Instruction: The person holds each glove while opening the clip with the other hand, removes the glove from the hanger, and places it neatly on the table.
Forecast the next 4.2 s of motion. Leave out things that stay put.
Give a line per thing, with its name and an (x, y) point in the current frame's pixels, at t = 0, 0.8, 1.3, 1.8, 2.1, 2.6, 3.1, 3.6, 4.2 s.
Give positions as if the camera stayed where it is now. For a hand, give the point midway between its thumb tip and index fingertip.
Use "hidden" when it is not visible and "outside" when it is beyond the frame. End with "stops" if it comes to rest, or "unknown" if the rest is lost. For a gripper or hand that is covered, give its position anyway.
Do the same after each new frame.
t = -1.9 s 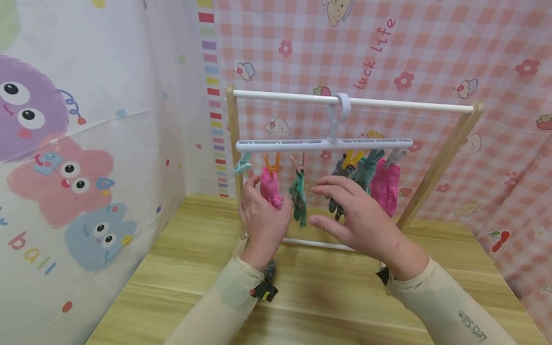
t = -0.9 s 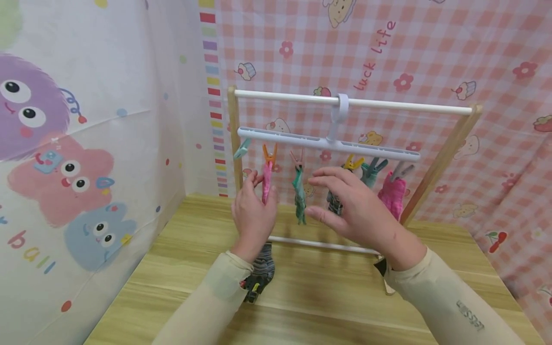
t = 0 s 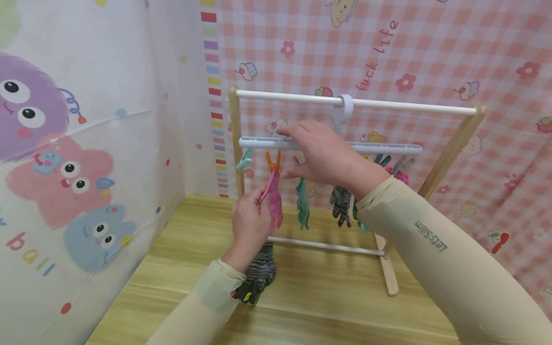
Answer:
orange clothes clip: (273, 162) (273, 162) (278, 170) (281, 174) (278, 173) (277, 170) (279, 175) stops
left hand: (269, 189) (268, 192) (271, 193) (273, 194) (272, 194) (271, 194) (272, 196) (275, 196) (277, 199)
right hand: (279, 155) (274, 166) (276, 171) (272, 176) (275, 175) (274, 171) (267, 171) stops

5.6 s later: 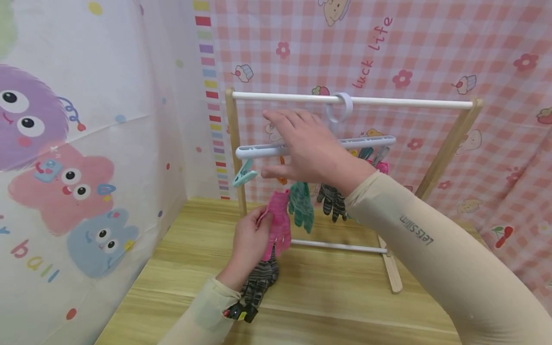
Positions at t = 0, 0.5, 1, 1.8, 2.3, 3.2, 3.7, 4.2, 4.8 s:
pink knit glove: (279, 223) (280, 230) (278, 234) (278, 248) (284, 256) (297, 268) (302, 272) (304, 283) (302, 279)
left hand: (272, 208) (272, 212) (273, 217) (274, 227) (280, 233) (292, 244) (297, 248) (298, 259) (288, 262)
right hand: (262, 146) (303, 156) (334, 190) (360, 236) (360, 247) (361, 255) (351, 259) (348, 261) (341, 274)

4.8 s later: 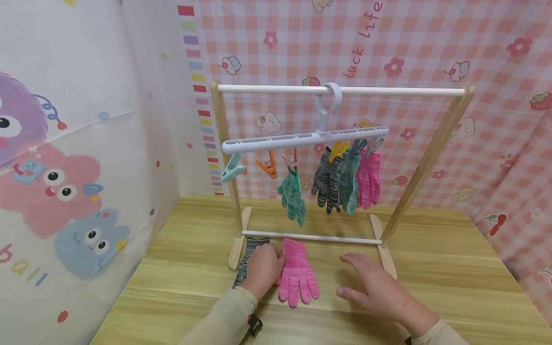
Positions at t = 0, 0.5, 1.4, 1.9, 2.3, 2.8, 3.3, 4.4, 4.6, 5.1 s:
left hand: (283, 256) (279, 253) (281, 253) (280, 252) (282, 253) (279, 251) (273, 246) (273, 232) (276, 229) (280, 220)
right hand: (335, 267) (334, 269) (334, 268) (335, 267) (337, 266) (338, 263) (341, 255) (339, 222) (335, 217) (326, 203)

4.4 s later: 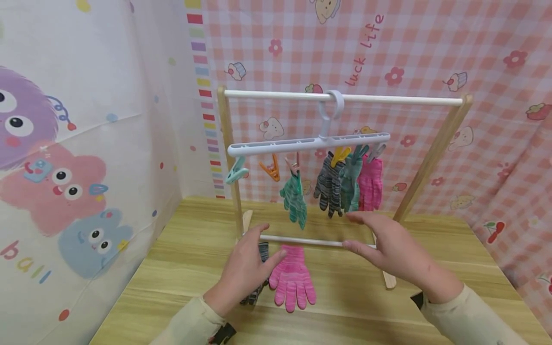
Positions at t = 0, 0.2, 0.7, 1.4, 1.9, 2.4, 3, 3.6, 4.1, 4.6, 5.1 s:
left hand: (275, 234) (278, 231) (282, 223) (287, 212) (292, 205) (296, 199) (297, 191) (294, 191) (291, 196) (292, 200) (293, 204)
right hand: (340, 225) (337, 220) (328, 206) (319, 188) (315, 177) (308, 169) (299, 165) (290, 168) stops

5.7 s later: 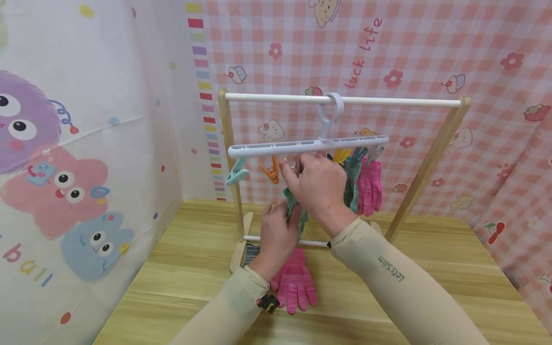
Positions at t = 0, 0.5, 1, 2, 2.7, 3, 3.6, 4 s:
teal knit glove: (296, 211) (297, 216) (298, 220) (299, 231) (287, 239) (283, 245) (274, 250) (283, 256)
left hand: (297, 203) (298, 209) (296, 217) (296, 228) (287, 233) (281, 237) (270, 236) (276, 237)
right hand: (290, 171) (291, 171) (294, 169) (288, 171) (316, 191) (336, 211) (368, 235) (374, 246)

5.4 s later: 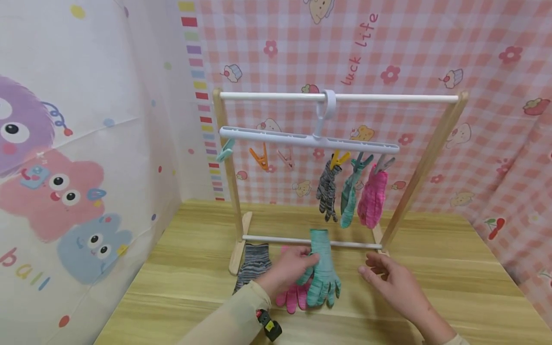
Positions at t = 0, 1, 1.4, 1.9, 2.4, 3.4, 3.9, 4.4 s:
teal knit glove: (323, 270) (340, 283) stops
left hand: (313, 249) (324, 251) (321, 252) (321, 254) (313, 259) (289, 243) (285, 225) (300, 209)
right hand: (357, 257) (357, 256) (356, 257) (356, 257) (356, 256) (358, 226) (357, 209) (347, 193)

